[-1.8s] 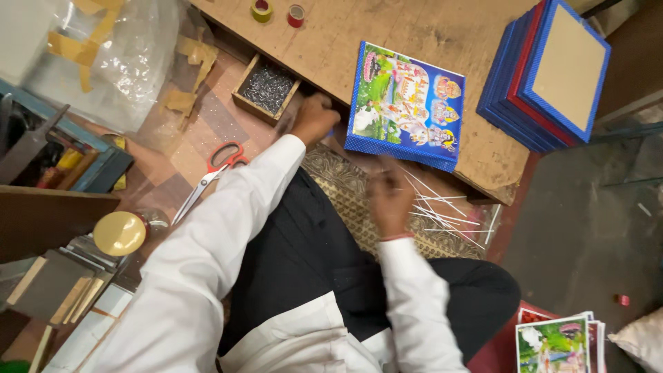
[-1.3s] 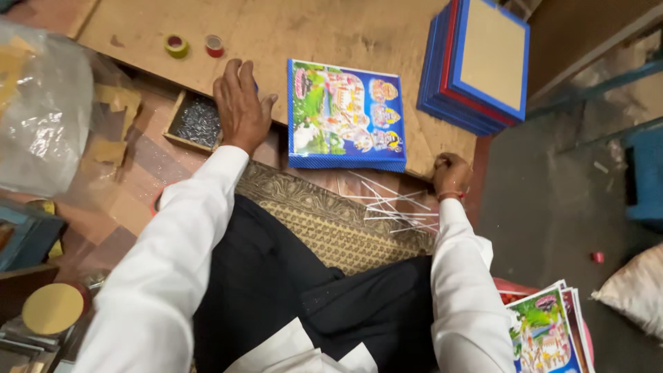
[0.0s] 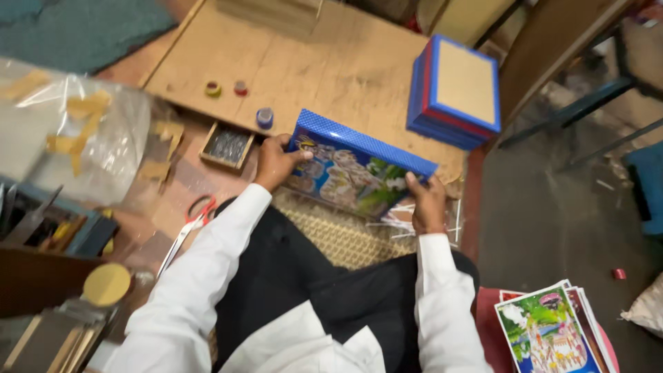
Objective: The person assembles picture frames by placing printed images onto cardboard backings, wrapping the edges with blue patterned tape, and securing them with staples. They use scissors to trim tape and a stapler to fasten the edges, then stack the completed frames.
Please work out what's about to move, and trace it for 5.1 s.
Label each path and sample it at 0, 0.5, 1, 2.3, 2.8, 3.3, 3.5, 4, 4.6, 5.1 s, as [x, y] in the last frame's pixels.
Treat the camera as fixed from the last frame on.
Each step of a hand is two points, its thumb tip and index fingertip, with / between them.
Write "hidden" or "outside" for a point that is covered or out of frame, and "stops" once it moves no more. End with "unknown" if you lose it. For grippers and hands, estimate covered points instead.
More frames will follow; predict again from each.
deity picture frame with blue taped edges: [350, 169] [339, 173] [354, 164] [333, 170] [331, 175] [352, 178] [335, 173] [328, 174] [326, 174] [347, 180]
left hand: [310, 155]/[304, 145] [302, 132]/[302, 139] [311, 121]/[307, 128] [303, 137]/[299, 148] [303, 137]/[295, 148] [303, 136]/[296, 147] [303, 137]/[297, 147] [305, 136]/[299, 139] [295, 139]/[290, 140] [317, 160]/[321, 155]
right hand: [408, 177]/[413, 168] [410, 165]/[410, 172] [420, 165]/[417, 166] [346, 158]/[354, 161] [345, 155]/[355, 160] [322, 181]/[324, 158] [368, 191]/[364, 165] [352, 179]/[347, 163] [345, 170]/[346, 163] [367, 175]/[364, 167]

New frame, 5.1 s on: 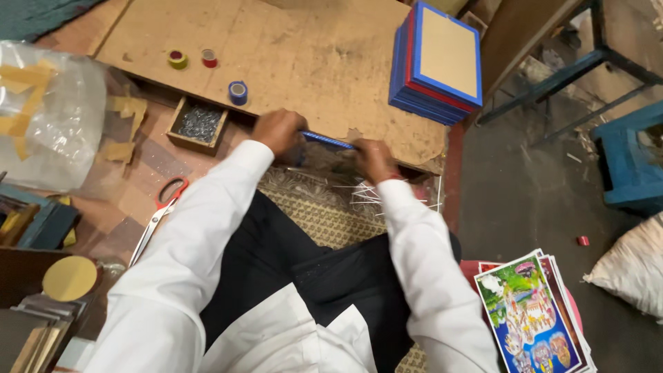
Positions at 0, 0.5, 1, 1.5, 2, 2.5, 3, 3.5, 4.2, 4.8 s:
deity picture frame with blue taped edges: [331, 155] [331, 156] [326, 154] [354, 160] [340, 120] [322, 112] [323, 105] stops
blue patterned tape roll: [237, 92] [237, 92] [237, 92] [237, 92] [237, 92] [237, 92] [237, 92] [249, 83] [327, 166] [320, 174]
left hand: [300, 134]/[304, 129] [296, 119]/[267, 107] [282, 119]/[278, 109] [303, 79]/[305, 84] [297, 89]/[286, 88] [289, 129]/[288, 134] [276, 120]/[258, 126] [252, 87]/[251, 76] [325, 174]/[324, 163] [324, 173]/[311, 164]
right hand: [352, 150]/[349, 142] [379, 147]/[390, 144] [383, 152]/[386, 145] [446, 129]/[439, 127] [400, 156]/[394, 153] [348, 142]/[339, 149] [341, 141]/[335, 142] [327, 171]/[326, 168] [338, 165]/[338, 158] [344, 166]/[346, 167]

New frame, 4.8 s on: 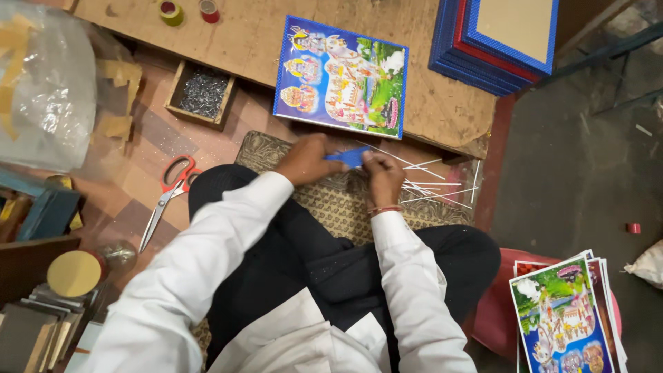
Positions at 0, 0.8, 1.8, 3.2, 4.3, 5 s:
blue patterned tape roll: [340, 160] [250, 132] [254, 129] hidden hidden hidden
left hand: [344, 168]/[329, 155] [273, 116]/[268, 112] [274, 112]/[268, 113] stops
right hand: [368, 155]/[370, 156] [400, 140]/[400, 146] [401, 137]/[400, 143] [402, 132]/[403, 128] [403, 133]/[403, 128] [406, 136]/[403, 133]

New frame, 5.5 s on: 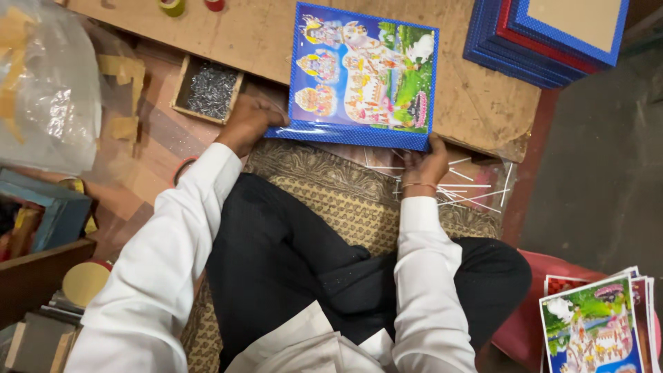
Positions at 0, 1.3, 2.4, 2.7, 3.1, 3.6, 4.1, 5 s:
deity picture frame with blue taped edges: [363, 75] [363, 75] [363, 75] [363, 75] [363, 75] [370, 86] [357, 116] [357, 148]
blue patterned tape roll: [270, 132] [285, 137] [291, 144] [294, 134] [272, 100] [241, 52] stops
left hand: [282, 120]/[284, 120] [294, 122]/[297, 122] [302, 134]/[296, 132] [291, 125]/[287, 124] [244, 54]/outside [329, 112]/[322, 111] [323, 134]/[257, 44] [296, 121]/[292, 120]
right hand: [434, 134]/[429, 132] [475, 115]/[483, 113] [315, 188]/[315, 165] [322, 174]/[324, 153] [486, 115]/[500, 104] [372, 131]/[364, 123] [402, 196]/[403, 175] [434, 171]/[436, 172]

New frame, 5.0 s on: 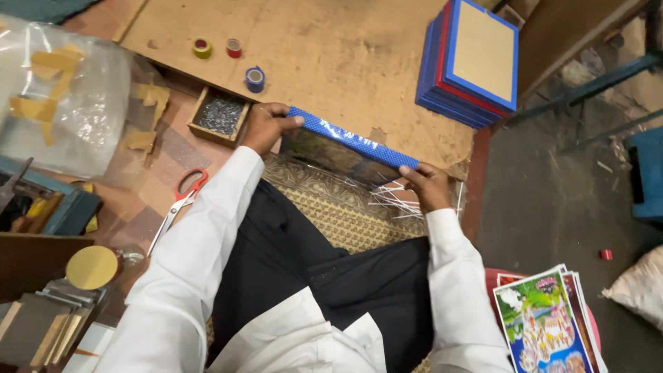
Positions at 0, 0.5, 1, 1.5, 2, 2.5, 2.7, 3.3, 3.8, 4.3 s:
deity picture frame with blue taped edges: [344, 152] [345, 158] [345, 160] [336, 155] [330, 156] [332, 159] [357, 164] [331, 157] [340, 159] [339, 161]
left hand: [303, 120]/[299, 120] [303, 117]/[296, 125] [305, 117]/[293, 128] [304, 114]/[293, 128] [307, 118]/[295, 126] [309, 119]/[293, 127] [310, 115]/[294, 124] [307, 113]/[294, 124] [307, 113]/[296, 122] [295, 115]/[298, 105]
right hand: [403, 168]/[406, 170] [407, 166]/[407, 167] [408, 157]/[423, 151] [349, 139]/[359, 147] [349, 138]/[358, 145] [351, 132]/[359, 117] [316, 157]/[315, 138] [353, 166]/[346, 142] [385, 171]/[389, 157] [381, 170]/[385, 160]

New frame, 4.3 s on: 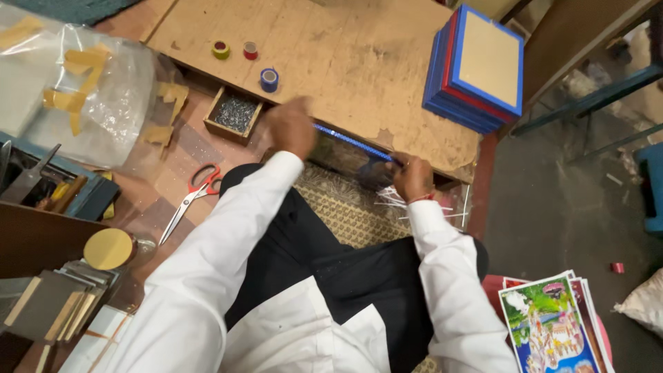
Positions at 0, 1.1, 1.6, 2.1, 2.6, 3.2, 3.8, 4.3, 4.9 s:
deity picture frame with blue taped edges: [347, 154] [371, 140] [367, 176] [384, 170] [390, 157] [392, 161] [391, 151] [382, 197] [393, 175]
left hand: [306, 106]/[309, 98] [340, 64]/[334, 65] [340, 87]/[339, 96] [353, 67]/[344, 82] [332, 56]/[344, 54] [336, 128]/[351, 135] [316, 206]/[327, 197] [292, 226]/[306, 219] [308, 207]/[320, 200]
right hand: [388, 164]/[392, 154] [453, 134]/[452, 131] [461, 154]/[447, 161] [486, 163]/[468, 160] [369, 242]/[395, 212] [442, 200]/[427, 194] [438, 197]/[423, 192] [484, 169]/[486, 150] [495, 175]/[483, 159]

